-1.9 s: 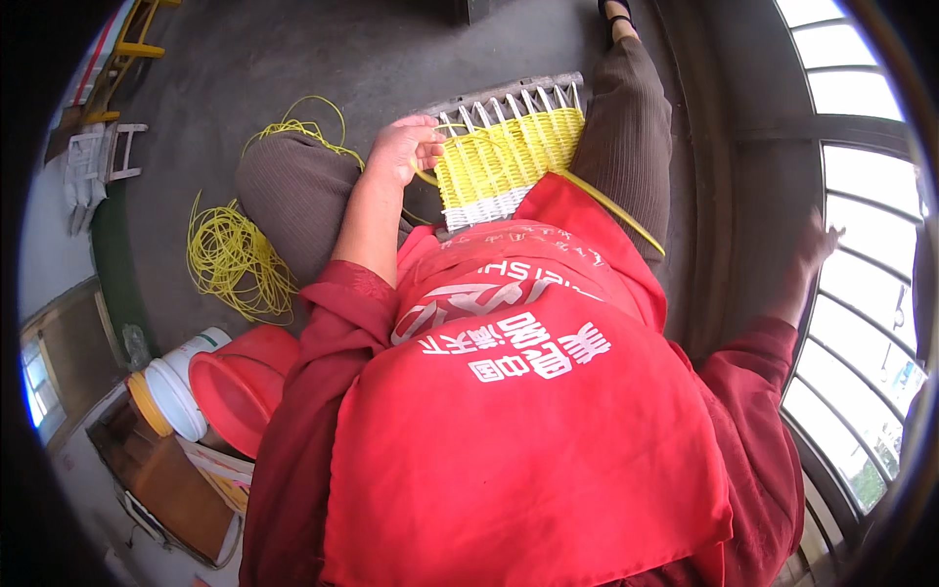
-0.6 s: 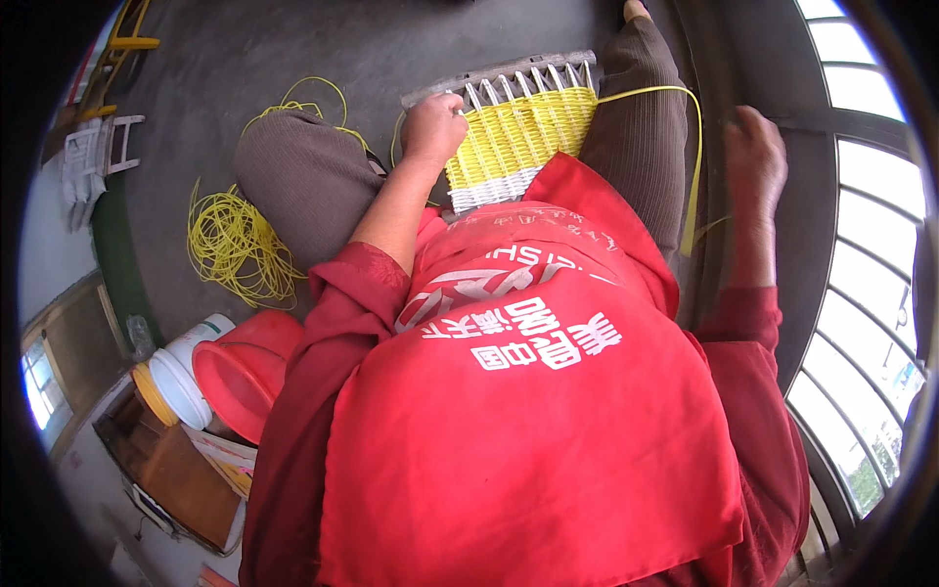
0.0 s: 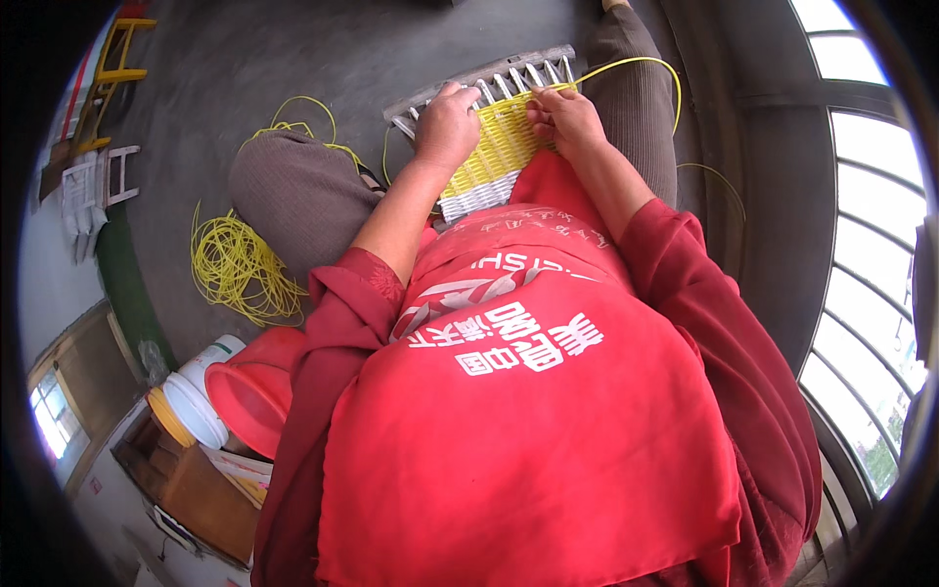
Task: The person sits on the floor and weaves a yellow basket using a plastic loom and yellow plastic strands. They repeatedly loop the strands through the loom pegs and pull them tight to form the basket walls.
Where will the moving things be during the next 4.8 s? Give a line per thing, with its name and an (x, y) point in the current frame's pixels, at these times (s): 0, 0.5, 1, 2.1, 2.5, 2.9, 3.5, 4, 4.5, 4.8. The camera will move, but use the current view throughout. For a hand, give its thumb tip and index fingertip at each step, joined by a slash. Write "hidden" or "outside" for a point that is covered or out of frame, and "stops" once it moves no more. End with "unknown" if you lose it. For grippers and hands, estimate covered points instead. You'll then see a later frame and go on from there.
yellow plastic weaving strand: (634, 60) (624, 41) (578, 31) (597, 35) (598, 34) (603, 36) (570, 26) (613, 55) (627, 116) (662, 27)
left hand: (470, 111)/(479, 97) (496, 108)/(498, 101) (476, 95)/(481, 96) (479, 111)/(476, 110) (476, 112)/(470, 113) (470, 108)/(480, 109) (465, 94)/(464, 96) (488, 92)/(487, 85) (501, 154)/(499, 148) (505, 73)/(500, 66)
right hand: (538, 87)/(533, 94) (521, 88)/(518, 86) (485, 103)/(497, 96) (483, 105)/(485, 102) (479, 105)/(482, 102) (481, 103)/(485, 102) (490, 98)/(494, 102) (493, 101)/(495, 92) (649, 98)/(636, 92) (618, 89)/(594, 78)

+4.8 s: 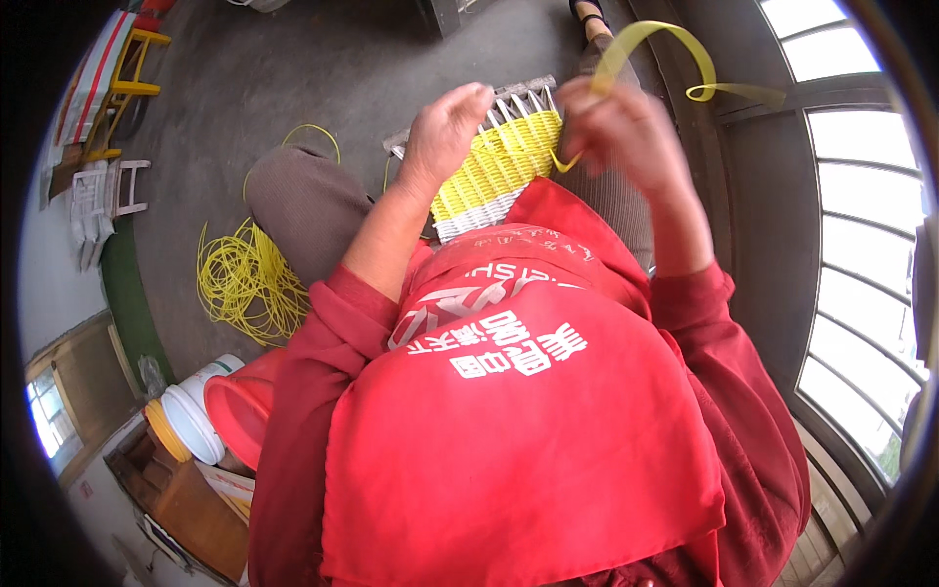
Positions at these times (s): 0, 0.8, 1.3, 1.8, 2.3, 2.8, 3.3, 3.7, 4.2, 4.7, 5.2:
yellow plastic weaving strand: (622, 47) (182, 102) (498, 94) (307, 231) (317, 182) (338, 175) (346, 165) (350, 162) (360, 168) (359, 172) (349, 177)
left hand: (488, 100)/(484, 95) (142, 63)/(169, 44) (461, 212)/(450, 212) (433, 116)/(447, 110) (428, 140)/(427, 141) (441, 139)/(437, 142) (462, 137)/(468, 135) (483, 131)/(486, 133) (479, 134)/(482, 133) (481, 133)/(484, 132) (479, 157)/(476, 135)
right hand: (586, 107)/(566, 100) (480, 250)/(486, 244) (505, 107)/(493, 112) (462, 178)/(452, 196) (498, 109)/(492, 108) (485, 129)/(487, 128) (486, 128)/(488, 129) (489, 137)/(486, 137) (498, 130)/(492, 134) (486, 120)/(488, 128) (514, 113)/(516, 108)

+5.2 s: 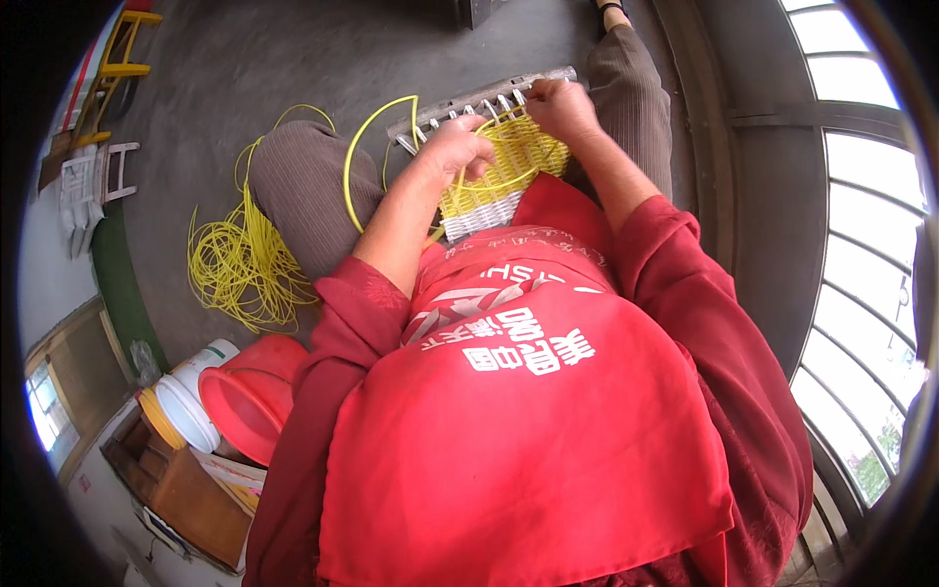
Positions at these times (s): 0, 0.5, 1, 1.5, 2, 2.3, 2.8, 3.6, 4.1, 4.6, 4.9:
loom frame with yellow and white weaving: (502, 158) (497, 160) (497, 160) (497, 160) (504, 160) (496, 161) (496, 161) (493, 162) (493, 165) (496, 161) (485, 168)
yellow plastic weaving strand: (348, 167) (649, 126) (482, 93) (678, 126) (641, 120) (652, 135) (650, 143) (542, 123) (645, 127) (650, 122) (652, 94)
left hand: (489, 151)/(485, 125) (379, 135)/(388, 128) (409, 100)/(412, 88) (423, 105)/(422, 97) (454, 153)/(452, 133) (453, 163)/(448, 131) (451, 158)/(446, 132) (449, 149)/(444, 131) (451, 151)/(449, 134) (452, 159)/(451, 143) (450, 172)/(443, 143)
right hand: (527, 104)/(529, 99) (828, 196)/(831, 206) (574, 116)/(582, 104) (756, 157)/(758, 160) (673, 119)/(668, 91) (521, 121)/(514, 109) (521, 97)/(526, 105) (501, 99)/(511, 120) (526, 119)/(528, 124) (528, 117)/(532, 116) (490, 142)/(477, 124)

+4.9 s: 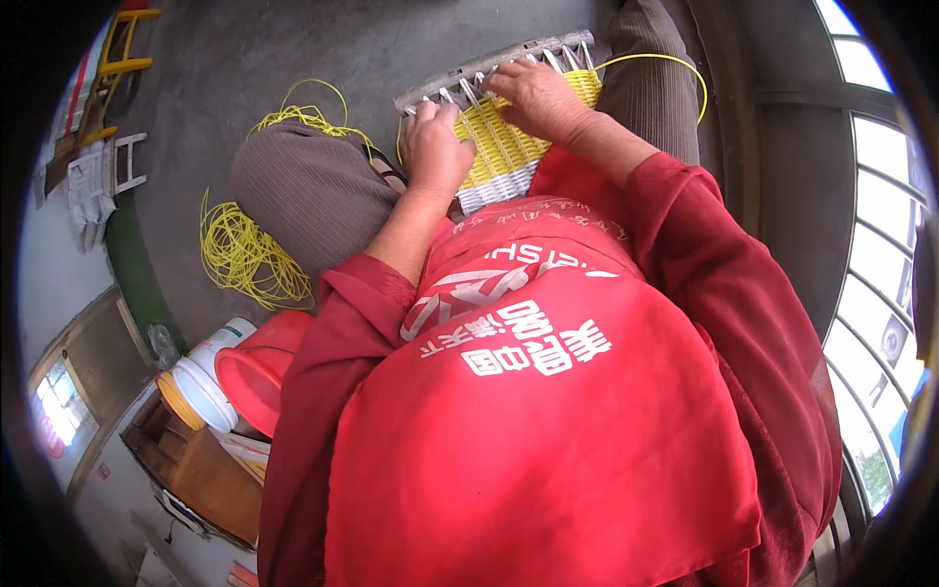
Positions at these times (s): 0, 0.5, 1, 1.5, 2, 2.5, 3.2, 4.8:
loom frame with yellow and white weaving: (502, 135) (501, 132) (505, 122) (466, 145) (481, 141) stops
yellow plastic weaving strand: (663, 57) (663, 57) (663, 57) (663, 57) (666, 58) (744, 27) hidden (277, 98)
left hand: (465, 140)/(457, 109) (445, 123)/(418, 101) (464, 160)/(465, 148) (425, 143)/(421, 111) (466, 133)/(473, 109) (439, 86)/(429, 68) (467, 80)/(482, 79) (424, 98)/(428, 89)
right hand: (507, 108)/(493, 90) (515, 101)/(511, 80) (583, 96)/(586, 86) (534, 151)/(538, 141) (524, 83)/(533, 78) (835, 40)/(826, 31) (479, 166)/(457, 110) (510, 63)/(508, 53)

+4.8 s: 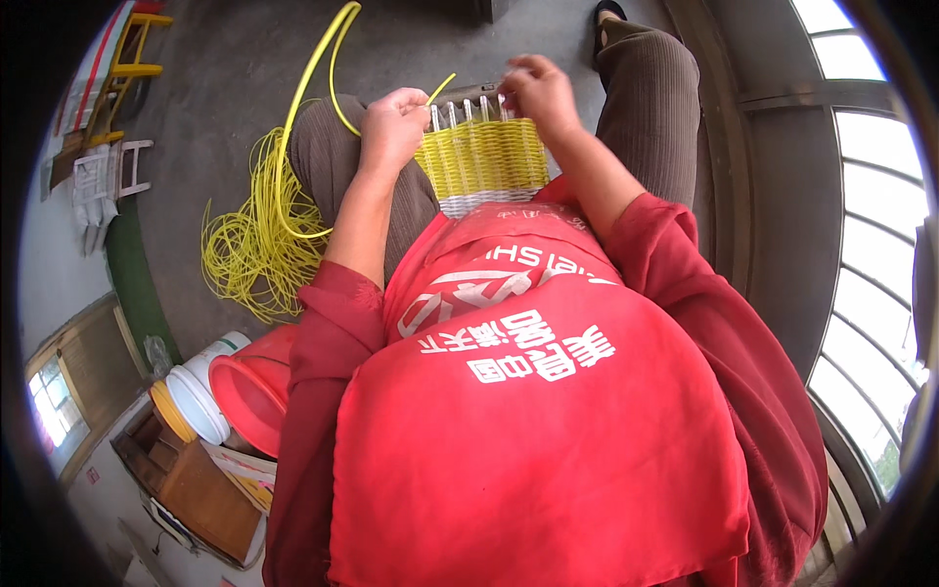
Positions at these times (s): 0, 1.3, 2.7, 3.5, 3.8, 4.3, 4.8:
loom frame with yellow and white weaving: (478, 153) (471, 156) (470, 154) (482, 159) (477, 163) (465, 161) (453, 162)
yellow plastic weaving strand: (311, 68) (421, 22) outside outside outside outside outside
left hand: (426, 108)/(430, 100) (433, 128)/(436, 127) (444, 117)/(443, 120) (462, 116)/(468, 116) (479, 132)/(479, 133) (471, 120)/(472, 124) (455, 110)/(451, 114)
right hand: (506, 77)/(504, 69) (486, 125)/(483, 122) (495, 134)/(495, 133) (485, 123)/(484, 131) (485, 123)/(482, 129) (472, 123)/(470, 132) (461, 122)/(463, 137)

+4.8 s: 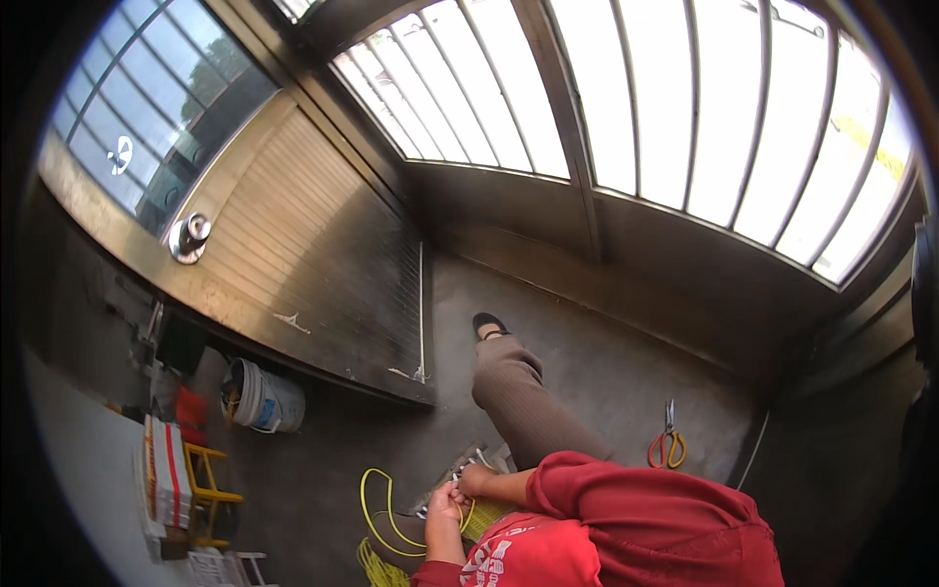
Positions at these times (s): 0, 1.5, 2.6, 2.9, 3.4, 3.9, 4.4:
loom frame with yellow and white weaving: (475, 508) (473, 493) (480, 494) (481, 495) (485, 494) stops
yellow plastic weaving strand: (370, 473) (500, 395) (445, 477) (522, 426) (467, 401) (504, 367) (536, 370)
left hand: (453, 479)/(452, 483) (446, 499)/(445, 492) (434, 498)/(421, 487) (432, 492)/(425, 486) (464, 489)/(461, 477) stops
right hand: (457, 486)/(467, 493) (566, 342)/(567, 342) (508, 465)/(513, 461) (561, 402)/(561, 400) (522, 403)/(498, 396) (482, 445)/(473, 439) (501, 446)/(502, 445)

